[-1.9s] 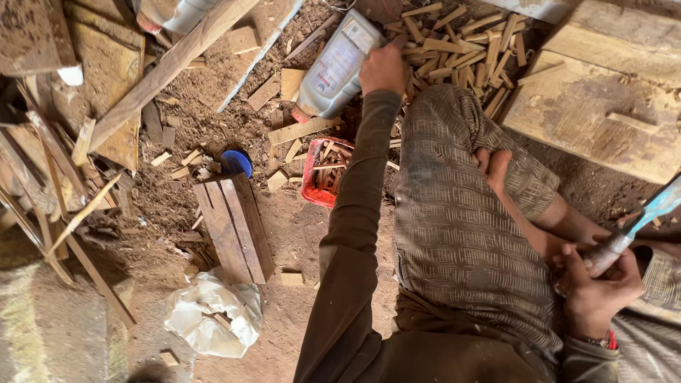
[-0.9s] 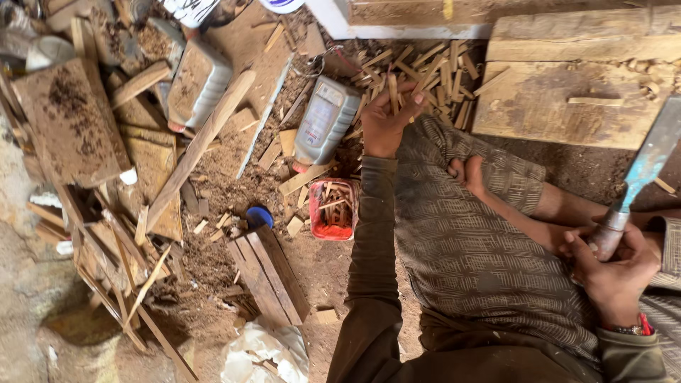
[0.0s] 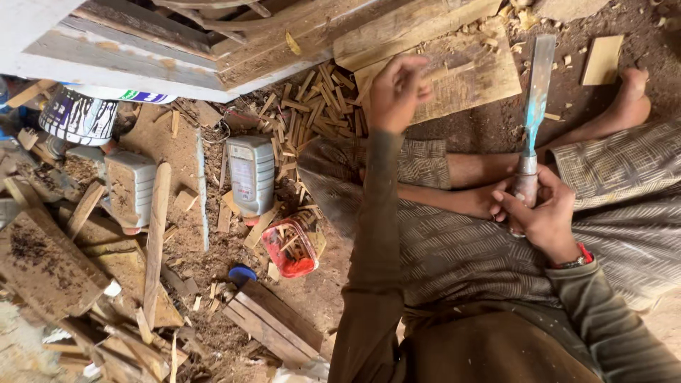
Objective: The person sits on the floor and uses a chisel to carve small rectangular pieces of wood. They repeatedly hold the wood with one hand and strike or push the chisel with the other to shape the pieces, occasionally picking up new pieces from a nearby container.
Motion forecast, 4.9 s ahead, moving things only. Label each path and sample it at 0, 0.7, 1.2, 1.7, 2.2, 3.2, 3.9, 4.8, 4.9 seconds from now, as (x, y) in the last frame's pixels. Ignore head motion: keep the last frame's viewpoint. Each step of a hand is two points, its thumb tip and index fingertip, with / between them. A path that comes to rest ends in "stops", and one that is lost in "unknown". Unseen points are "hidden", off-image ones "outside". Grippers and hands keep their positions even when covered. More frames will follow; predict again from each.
small thin wooden strip: hidden hidden (513, 79) (423, 85) (407, 89) (428, 75) (436, 62) stops
left hand: (418, 70)/(425, 67) (496, 73)/(490, 53) (502, 72)/(492, 21) (437, 79)/(434, 72) (420, 88)/(415, 78) (425, 90)/(416, 85) (439, 72)/(421, 74) (445, 83)/(420, 59) (442, 91)/(422, 67)

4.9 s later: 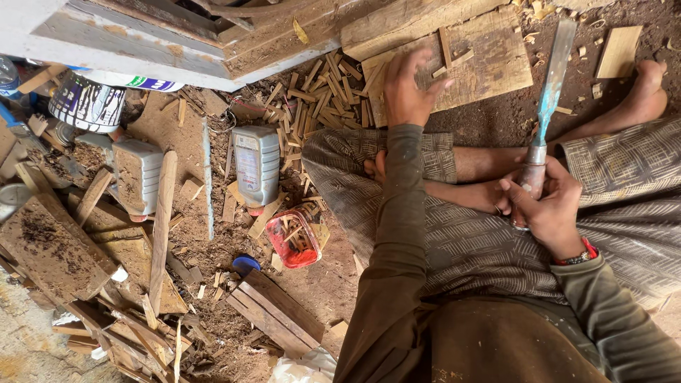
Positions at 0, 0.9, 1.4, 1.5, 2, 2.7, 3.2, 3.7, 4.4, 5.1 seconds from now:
wide chisel with blue-painted blade and wooden handle: (544, 120) (486, 131) (478, 122) (477, 123) (472, 120) (466, 112) (457, 105) (464, 109) (480, 110) (482, 123)
left hand: (449, 77)/(430, 53) (446, 73)/(432, 57) (444, 71)/(429, 52) (444, 71)/(429, 52) (444, 70)/(430, 56) (438, 66)/(418, 49) (433, 67)/(403, 50) (439, 71)/(412, 56) (447, 70)/(416, 57) (444, 70)/(423, 52)
right hand: (506, 183)/(517, 160) (497, 182)/(507, 149) (489, 171)/(497, 137) (488, 171)/(496, 138) (482, 170)/(490, 136) (479, 168)/(485, 138) (472, 159)/(476, 131) (473, 158)/(479, 129) (507, 155)/(496, 131) (494, 174)/(499, 142)

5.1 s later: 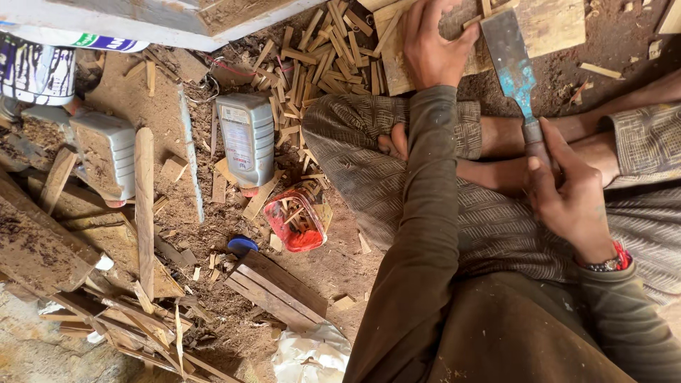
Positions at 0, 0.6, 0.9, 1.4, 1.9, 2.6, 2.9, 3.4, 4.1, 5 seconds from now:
wide chisel with blue-painted blade and wooden handle: (522, 99) (513, 99) (507, 98) (507, 97) (508, 76) (565, 90) (571, 106) (568, 110) (554, 115) (531, 104)
left hand: (472, 24)/(450, 1) (471, 22)/(443, 1) (464, 21)/outside (469, 25)/outside (477, 22)/(452, 4) (480, 28)/(452, 10) (485, 26)/(475, 6) (494, 31)/(474, 20) (494, 26)/(467, 18) (482, 30)/(463, 18)
right hand: (533, 163)/(540, 123) (518, 154)/(530, 118) (519, 159)/(531, 124) (517, 139)/(528, 104) (519, 129)/(525, 89) (586, 148)/(561, 136) (592, 169)/(574, 129) (586, 173)/(574, 130) (561, 179)/(567, 139) (541, 161)/(551, 123)

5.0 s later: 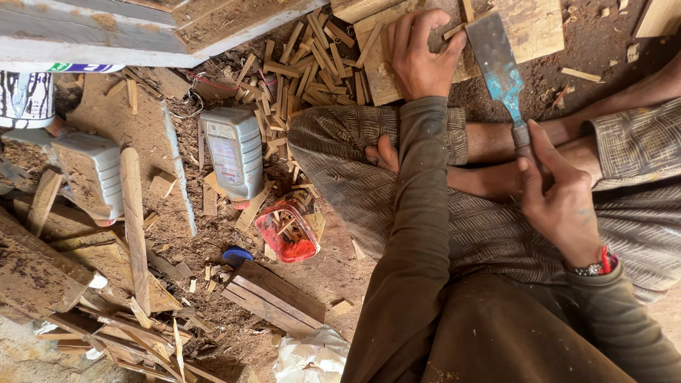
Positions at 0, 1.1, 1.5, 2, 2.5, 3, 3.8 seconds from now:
wide chisel with blue-painted blade and wooden handle: (512, 105) (504, 107) (503, 93) (503, 82) (500, 92) (498, 83) (498, 62)
left hand: (461, 33)/(442, 24) (459, 34)/outside (452, 26)/outside (452, 21)/outside unknown
right hand: (524, 161)/(532, 124) (517, 166)/(528, 126) (521, 159)/(528, 123) (515, 138)/(520, 101) (518, 145)/(522, 111) (515, 140)/(522, 103) (512, 123)/(515, 91)

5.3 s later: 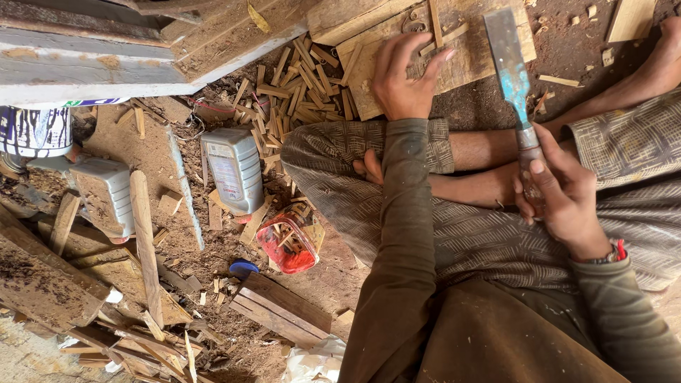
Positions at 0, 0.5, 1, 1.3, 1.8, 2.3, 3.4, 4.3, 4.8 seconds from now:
wide chisel with blue-painted blade and wooden handle: (519, 106) (501, 116) (489, 113) (486, 113) (478, 94) (485, 112) (461, 83) (529, 110) (623, 104)
small thin wooden strip: (435, 22) (435, 22) (435, 22) (435, 22) (435, 22) (435, 22) hidden (399, 57) (473, 194)
left hand: (445, 49)/(425, 38) (445, 45)/(418, 34) (437, 45)/(418, 34) (436, 47)/(417, 34) (431, 40)/(412, 30) (431, 43)/(401, 30) (429, 42)/(409, 33) (398, 57)/(391, 39) (452, 161)/(467, 146)
right hand: (534, 164)/(528, 126) (514, 174)/(519, 136) (505, 166)/(512, 130) (501, 165)/(507, 129) (492, 148)/(499, 110) (500, 167)/(505, 131) (478, 129)/(483, 96) (534, 173)/(532, 128) (495, 199)/(561, 140)

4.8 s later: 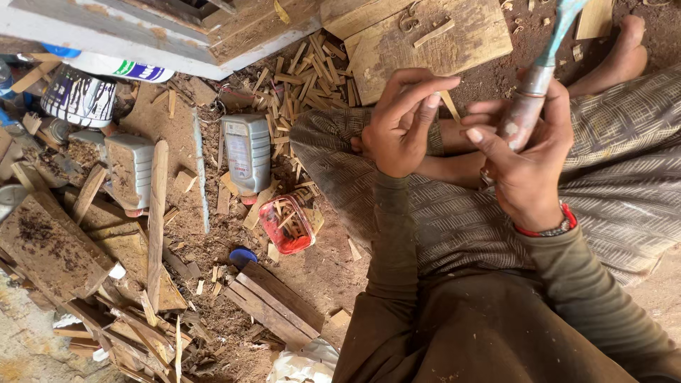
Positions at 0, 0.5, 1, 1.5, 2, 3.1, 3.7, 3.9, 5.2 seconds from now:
wide chisel with blue-painted blade and wooden handle: (558, 37) (568, 67) (592, 89) (641, 119) (664, 137) (630, 33) (596, 22) (578, 19) (477, 84)
small thin wooden strip: (449, 104) (456, 134) (465, 166) (477, 192) (475, 197) (489, 133) (438, 13) (433, 14) (434, 19)
left hand: (437, 97)/(448, 82) (431, 127)/(436, 113) (439, 155)/(446, 144) (441, 188)/(438, 177) (432, 191)/(425, 181) (459, 153)/(452, 151) (442, 35)/(437, 37) (443, 36)/(437, 37) (436, 41)/(421, 29)
right hand: (473, 129)/(520, 76) (479, 152)/(527, 100) (479, 171)/(532, 122) (503, 188)/(564, 147) (508, 193)/(582, 152) (520, 112)/(570, 74) (528, 84)/(559, 62) (520, 83)/(548, 61) (488, 133)/(492, 101)

